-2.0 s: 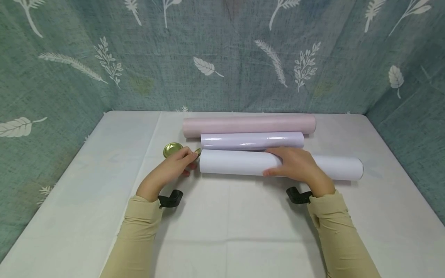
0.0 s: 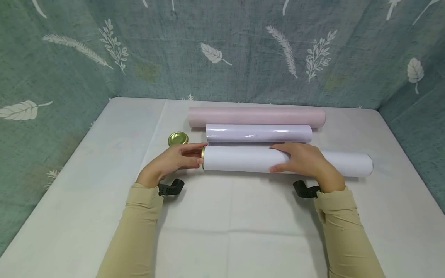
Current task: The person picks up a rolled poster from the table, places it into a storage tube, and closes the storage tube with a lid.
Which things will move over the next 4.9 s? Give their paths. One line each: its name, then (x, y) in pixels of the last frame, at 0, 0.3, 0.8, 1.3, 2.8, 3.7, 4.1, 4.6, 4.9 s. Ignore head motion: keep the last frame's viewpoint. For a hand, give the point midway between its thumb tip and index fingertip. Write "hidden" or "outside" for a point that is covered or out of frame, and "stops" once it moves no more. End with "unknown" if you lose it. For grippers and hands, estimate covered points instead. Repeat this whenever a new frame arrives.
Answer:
left hand: (196, 153) (195, 152) (197, 153) (201, 154) (202, 159) stops

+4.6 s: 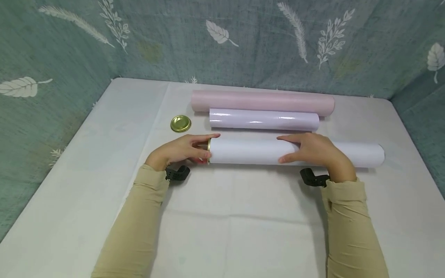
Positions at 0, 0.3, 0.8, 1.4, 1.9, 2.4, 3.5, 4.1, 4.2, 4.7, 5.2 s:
glossy lavender rolled poster: (264, 120) (264, 120) (264, 120) (264, 120) (264, 120) (264, 120) (269, 126) (269, 127) (268, 127) (258, 122) (254, 125)
pink storage tube: (263, 102) (263, 102) (263, 102) (263, 102) (263, 102) (263, 102) (263, 102) (263, 102) (263, 102) (263, 102) (261, 90)
left hand: (206, 146) (207, 146) (207, 148) (206, 144) (200, 137) (200, 132) (207, 136) (212, 139) (211, 139) (201, 124) (193, 122)
right hand: (270, 148) (270, 148) (270, 148) (268, 147) (267, 147) (270, 145) (264, 119) (257, 127) (254, 124) (257, 97) (256, 87)

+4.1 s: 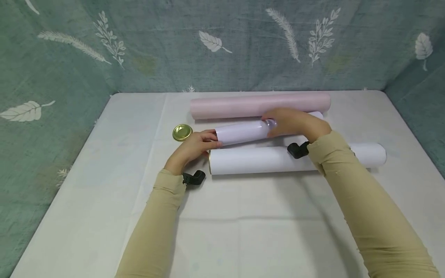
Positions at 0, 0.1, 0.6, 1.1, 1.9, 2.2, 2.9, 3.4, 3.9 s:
glossy lavender rolled poster: (267, 128) (266, 129) (256, 124) (253, 127) (249, 122) (249, 123) (233, 130) (231, 132) (220, 131)
pink storage tube: (261, 105) (261, 105) (261, 105) (257, 92) (260, 100) (266, 102) (279, 105) (291, 116) (301, 123)
left hand: (213, 145) (212, 144) (201, 130) (193, 129) (199, 126) (196, 127) (180, 121) (179, 120) (170, 120)
right hand: (256, 129) (253, 126) (253, 100) (251, 90) (245, 100) (250, 107) (266, 109) (279, 118) (288, 123)

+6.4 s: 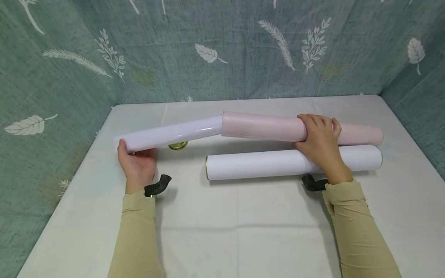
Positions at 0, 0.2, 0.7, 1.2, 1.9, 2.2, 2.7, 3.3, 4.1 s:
glossy lavender rolled poster: (172, 134) (173, 133) (175, 132) (178, 131) (177, 132) (182, 131) (187, 131) (197, 129) (207, 129)
left hand: (120, 138) (123, 137) (125, 135) (122, 134) (120, 133) (125, 132) (127, 129) (135, 128) (146, 127)

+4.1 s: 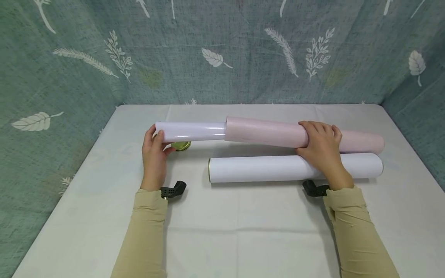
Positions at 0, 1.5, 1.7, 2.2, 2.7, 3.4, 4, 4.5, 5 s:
left hand: (152, 128) (172, 127) (175, 128) (183, 130) (185, 131) (187, 131) (190, 131) (187, 131) (192, 136)

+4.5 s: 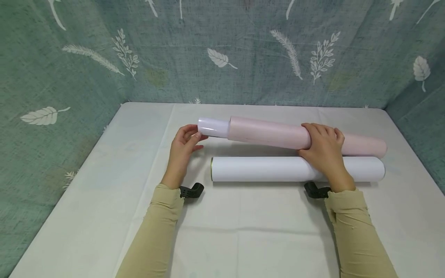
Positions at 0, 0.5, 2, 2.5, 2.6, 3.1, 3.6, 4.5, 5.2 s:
glossy lavender rolled poster: (213, 128) (215, 129) (218, 129) (220, 129) (220, 128) (222, 127) (225, 128) (228, 128) (229, 128)
left hand: (191, 130) (196, 135) (198, 134) (202, 135) (202, 135) (205, 136) (210, 139) (219, 142) (222, 144)

